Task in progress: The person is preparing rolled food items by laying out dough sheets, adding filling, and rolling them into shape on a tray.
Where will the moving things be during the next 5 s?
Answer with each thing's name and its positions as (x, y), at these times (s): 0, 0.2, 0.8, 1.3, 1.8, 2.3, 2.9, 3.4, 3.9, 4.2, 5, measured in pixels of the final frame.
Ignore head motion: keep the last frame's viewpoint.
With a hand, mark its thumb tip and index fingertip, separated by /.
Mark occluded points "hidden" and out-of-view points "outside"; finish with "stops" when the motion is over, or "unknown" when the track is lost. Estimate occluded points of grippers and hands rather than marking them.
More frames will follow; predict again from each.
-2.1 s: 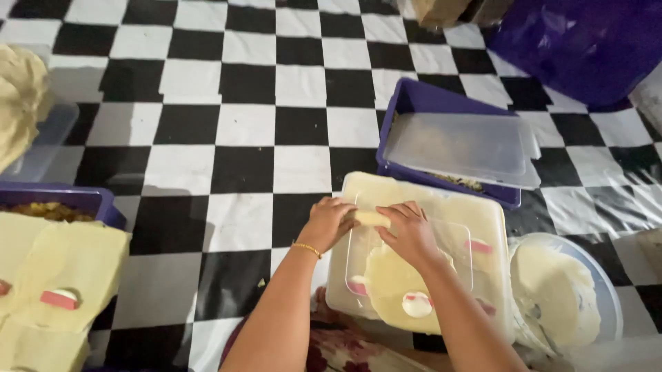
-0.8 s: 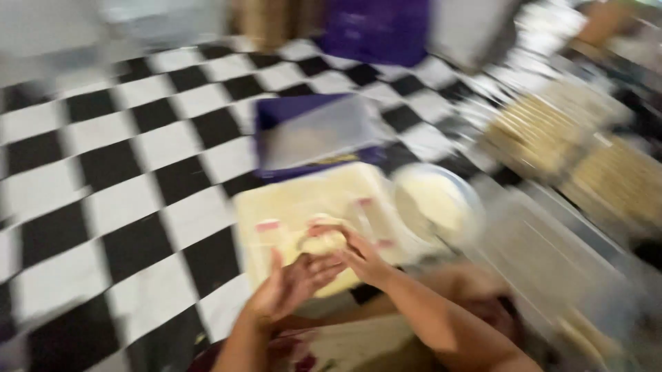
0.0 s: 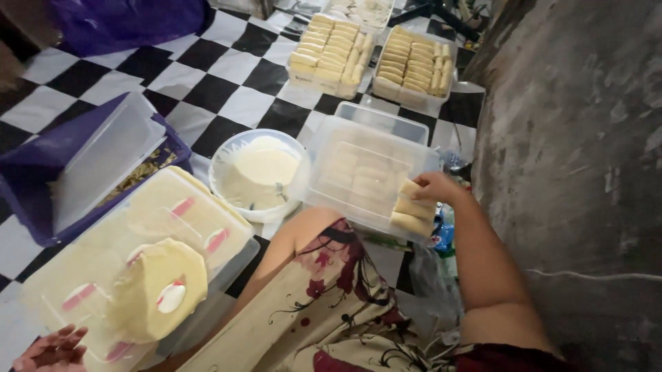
round pastry wrapper with filling: (160, 289) (160, 289) (155, 291) (151, 289) (141, 279) (138, 283) (167, 267) (164, 266) (157, 276) (142, 274) (139, 267)
left hand: (11, 352)/(61, 340) (52, 337)/(68, 330) (192, 329)/(169, 309) (167, 305)/(167, 312) (161, 313)/(156, 311) (145, 326)/(152, 318) (217, 290)/(199, 276) (172, 282)/(161, 270) (145, 287)/(145, 290) (189, 302)/(172, 288) (171, 286)/(156, 282)
right hand: (416, 198)/(415, 190) (422, 200)/(418, 193) (223, 197)/(209, 179) (201, 270)/(199, 265) (183, 297)/(168, 287) (180, 302)/(182, 288) (212, 245)/(217, 239) (201, 242)/(206, 239) (192, 269)/(194, 265) (183, 279)/(176, 268) (188, 270)/(170, 269)

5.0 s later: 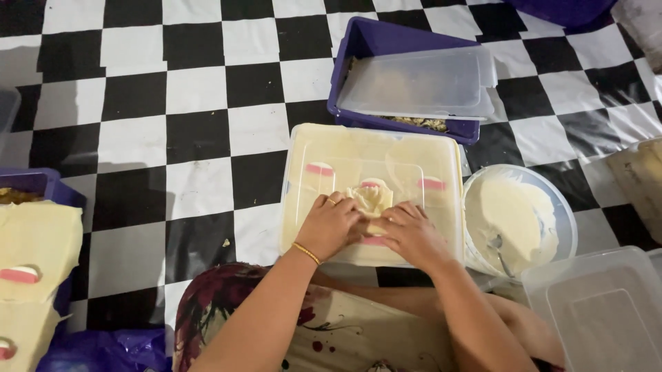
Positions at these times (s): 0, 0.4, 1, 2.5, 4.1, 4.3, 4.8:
round pastry wrapper with filling: (370, 210) (368, 200) (378, 204) (368, 211) outside hidden hidden
clear plastic lid: (372, 193) (372, 193) (372, 193) (372, 193) (337, 187) (339, 184) (367, 204)
left hand: (362, 237)/(356, 220) (358, 205)/(361, 204) (364, 211)/(361, 193) (328, 186)/(377, 190) (268, 223)/(267, 210) (262, 201)/(256, 197) (286, 231)/(280, 213)
right hand: (382, 239)/(375, 225) (385, 209)/(376, 204) (390, 214)/(387, 199) (361, 244)/(373, 190) outside (617, 347)/(642, 336) (439, 228)/(454, 216)

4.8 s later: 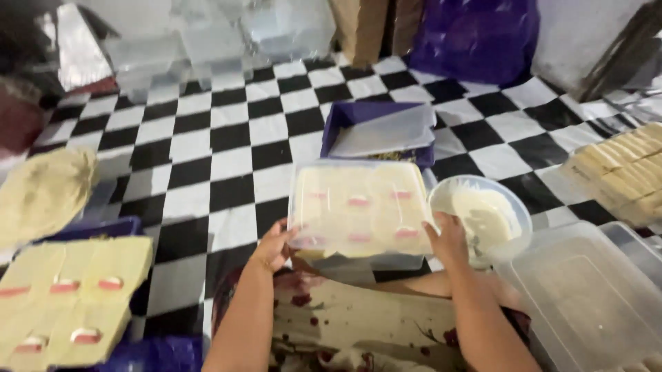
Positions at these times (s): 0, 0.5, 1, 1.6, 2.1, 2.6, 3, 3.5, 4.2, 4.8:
clear plastic lid: (359, 207) (370, 191) (397, 177) (394, 128) stops
tray covered with pastry wrappers: (64, 302) (64, 302) (64, 302) (64, 302) (64, 302) (60, 277) (56, 285) (61, 210) (370, 163) (368, 208)
pastry wrapper with sausage and egg: (26, 271) (26, 271) (26, 271) (26, 271) (26, 271) (26, 271) (15, 264) (12, 167) (318, 100) (324, 185)
left hand: (297, 228)/(293, 219) (290, 220)/(292, 211) (292, 210)/(299, 206) (239, 216)/(248, 216) (118, 324)/(127, 325) (84, 324)/(102, 312) (84, 316)/(79, 307) (149, 267)/(140, 267) (360, 247)/(376, 216) (291, 172)/(303, 194)
right hand: (423, 224)/(435, 215) (448, 227)/(440, 218) (449, 207)/(440, 204) (437, 164)/(429, 164) (449, 219)/(443, 220) (457, 222)/(452, 223) (461, 224)/(457, 225) (385, 218)/(372, 219) (468, 179)/(454, 182) (445, 186)/(444, 200)

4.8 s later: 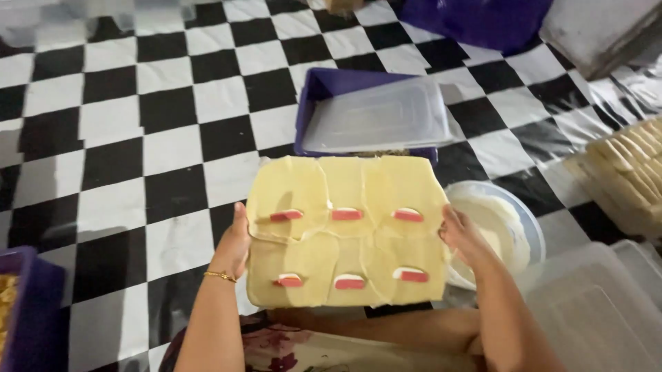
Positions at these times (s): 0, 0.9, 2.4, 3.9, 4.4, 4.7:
metal spoon: hidden (484, 240) (464, 249) (472, 221) (444, 230) (452, 222)
left hand: (239, 197)/(260, 215) (255, 209)/(251, 216) (265, 213)/(257, 214) stops
right hand: (441, 199)/(435, 207) (508, 242)/(506, 245) (480, 252)/(481, 256) (487, 233)/(481, 233) (452, 236)/(451, 236) (468, 241)/(464, 236)

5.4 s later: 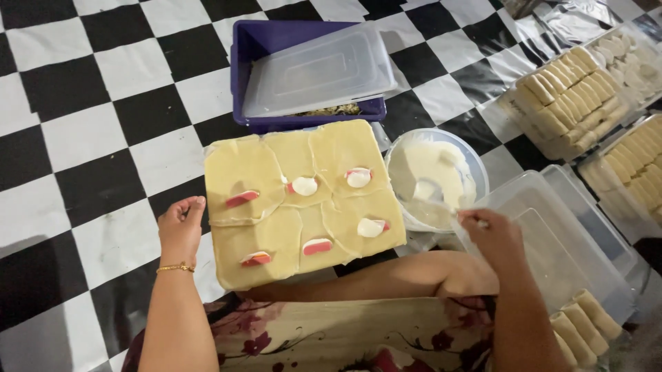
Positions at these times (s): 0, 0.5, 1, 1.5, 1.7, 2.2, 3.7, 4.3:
metal spoon: (434, 199) (394, 189) (416, 170) (372, 207) (423, 168) (395, 186) (422, 174) (402, 190)
left hand: (205, 203)/(199, 204) (204, 202)/(205, 206) (213, 195)/(208, 197) (203, 193)/(197, 195) (207, 192)/(201, 192) (205, 197)/(205, 200) (200, 195)/(194, 191) (203, 197)/(202, 200)
right hand: (464, 224)/(464, 218) (404, 193)/(403, 195) (429, 191)/(427, 184) (404, 231)/(400, 224) (436, 181)/(437, 179) (404, 190)/(404, 192) (438, 182)/(437, 182) (411, 200)/(404, 197)

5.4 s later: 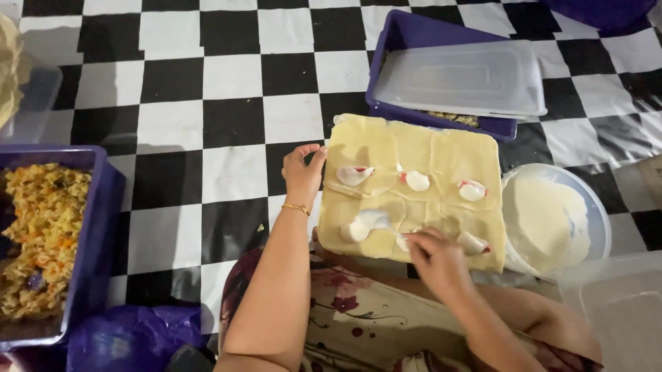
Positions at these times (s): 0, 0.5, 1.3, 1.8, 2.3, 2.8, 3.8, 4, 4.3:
metal spoon: (385, 224) (387, 159) (375, 171) (489, 153) (521, 244) (522, 237) stops
left hand: (327, 152)/(319, 150) (305, 158)/(293, 153) (323, 193)/(329, 191) (332, 196)/(331, 194) (332, 187)/(330, 188) (336, 176)/(335, 172) (327, 168)/(324, 169) (338, 159)/(332, 158) (357, 180)/(354, 172)
right hand: (409, 244)/(402, 236) (411, 187)/(402, 181) (400, 192)/(395, 186) (510, 189)/(509, 178) (547, 253)/(548, 254) (379, 190)/(379, 186) (359, 170)/(344, 157) (402, 175)/(398, 165) (404, 186)/(402, 184)

